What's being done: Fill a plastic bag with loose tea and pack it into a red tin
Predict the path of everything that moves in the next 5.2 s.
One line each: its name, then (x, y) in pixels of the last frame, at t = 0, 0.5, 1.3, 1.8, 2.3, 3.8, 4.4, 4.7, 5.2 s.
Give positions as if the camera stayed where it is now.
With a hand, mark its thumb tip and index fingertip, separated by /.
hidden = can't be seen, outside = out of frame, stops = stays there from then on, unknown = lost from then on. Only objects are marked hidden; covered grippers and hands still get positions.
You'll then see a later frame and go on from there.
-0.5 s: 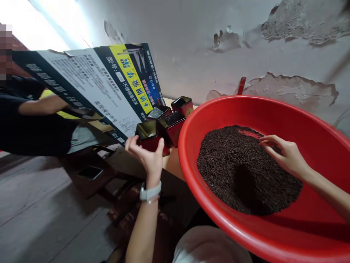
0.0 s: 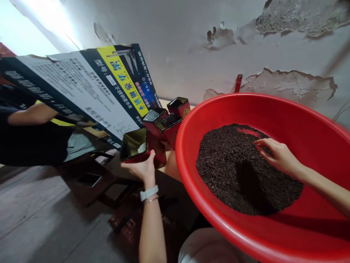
red tea tin: (142, 148) (129, 113) (248, 141) (257, 134) (256, 136) (258, 173) (259, 134) (260, 140) (251, 145)
clear plastic bag: (142, 148) (148, 122) (219, 129) (257, 132) (256, 137) (257, 153) (258, 132) (260, 137) (251, 142)
left hand: (154, 150)/(125, 159) (164, 152)/(87, 137) (238, 155)/(250, 126) (240, 152)/(244, 116) (243, 155)/(245, 120) (253, 169)/(249, 145) (246, 146)/(253, 118) (249, 153)/(254, 123) (241, 155)/(248, 131)
right hand: (260, 149)/(256, 146) (262, 149)/(257, 144) (272, 145)/(264, 140) unknown

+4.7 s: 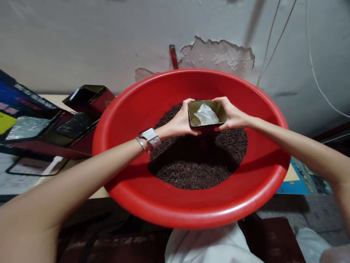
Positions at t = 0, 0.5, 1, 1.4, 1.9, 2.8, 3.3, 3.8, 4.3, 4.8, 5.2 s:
red tea tin: (207, 118) (202, 125) (216, 124) (203, 129) (203, 130) (220, 117) (225, 103) (213, 114) (209, 126) (207, 130) (209, 134)
clear plastic bag: (206, 115) (201, 122) (217, 121) (204, 126) (204, 127) (221, 104) (234, 87) (223, 96) (209, 119) (207, 124) (210, 121)
left hand: (201, 134)/(197, 102) (194, 139)/(195, 112) (215, 138)/(210, 112) (198, 143)/(195, 113) (198, 145)/(198, 117) (207, 117)/(204, 103) (218, 145)/(216, 134) (204, 146)/(204, 140) (187, 146)/(190, 143) (210, 133)/(205, 116) (211, 125)/(211, 114)
right hand: (216, 132)/(211, 101) (210, 138)/(207, 109) (227, 136)/(217, 112) (211, 140)/(203, 112) (211, 141)/(204, 114) (228, 118)/(224, 98) (234, 101)/(241, 84) (226, 110)/(227, 94) (216, 133)/(209, 109) (208, 126)/(206, 119) (215, 115)/(224, 112)

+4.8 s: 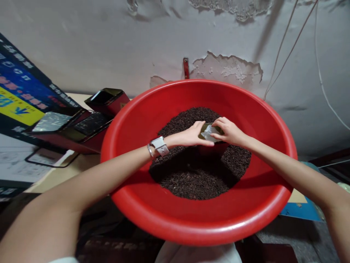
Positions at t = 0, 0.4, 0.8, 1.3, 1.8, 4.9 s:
red tea tin: (211, 139) (211, 143) (212, 151) (212, 151) (211, 137) (214, 147)
clear plastic bag: (211, 132) (214, 131) (218, 136) (215, 136) (212, 129) hidden
left hand: (213, 142)/(209, 125) (215, 134)/(215, 123) (213, 139)/(201, 142) (201, 145)/(202, 124) (197, 140)/(204, 116) (209, 161)/(210, 137)
right hand: (212, 135)/(211, 128) (220, 125)/(228, 123) (224, 129)/(232, 138) (227, 147)/(226, 128) (220, 127)/(220, 121) unknown

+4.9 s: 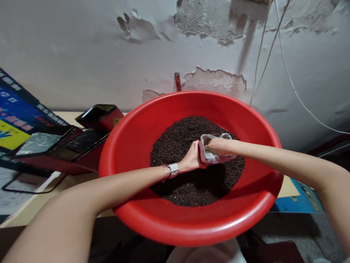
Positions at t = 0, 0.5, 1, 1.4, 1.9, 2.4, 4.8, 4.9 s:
clear plastic bag: hidden hidden (214, 142) (215, 137) (211, 140) (212, 140) hidden (206, 151)
left hand: (207, 166)/(206, 143) (203, 166)/(204, 141) (200, 127)/(194, 130) (194, 134)/(198, 131) (196, 143)/(201, 140) (197, 144)/(196, 147) unknown

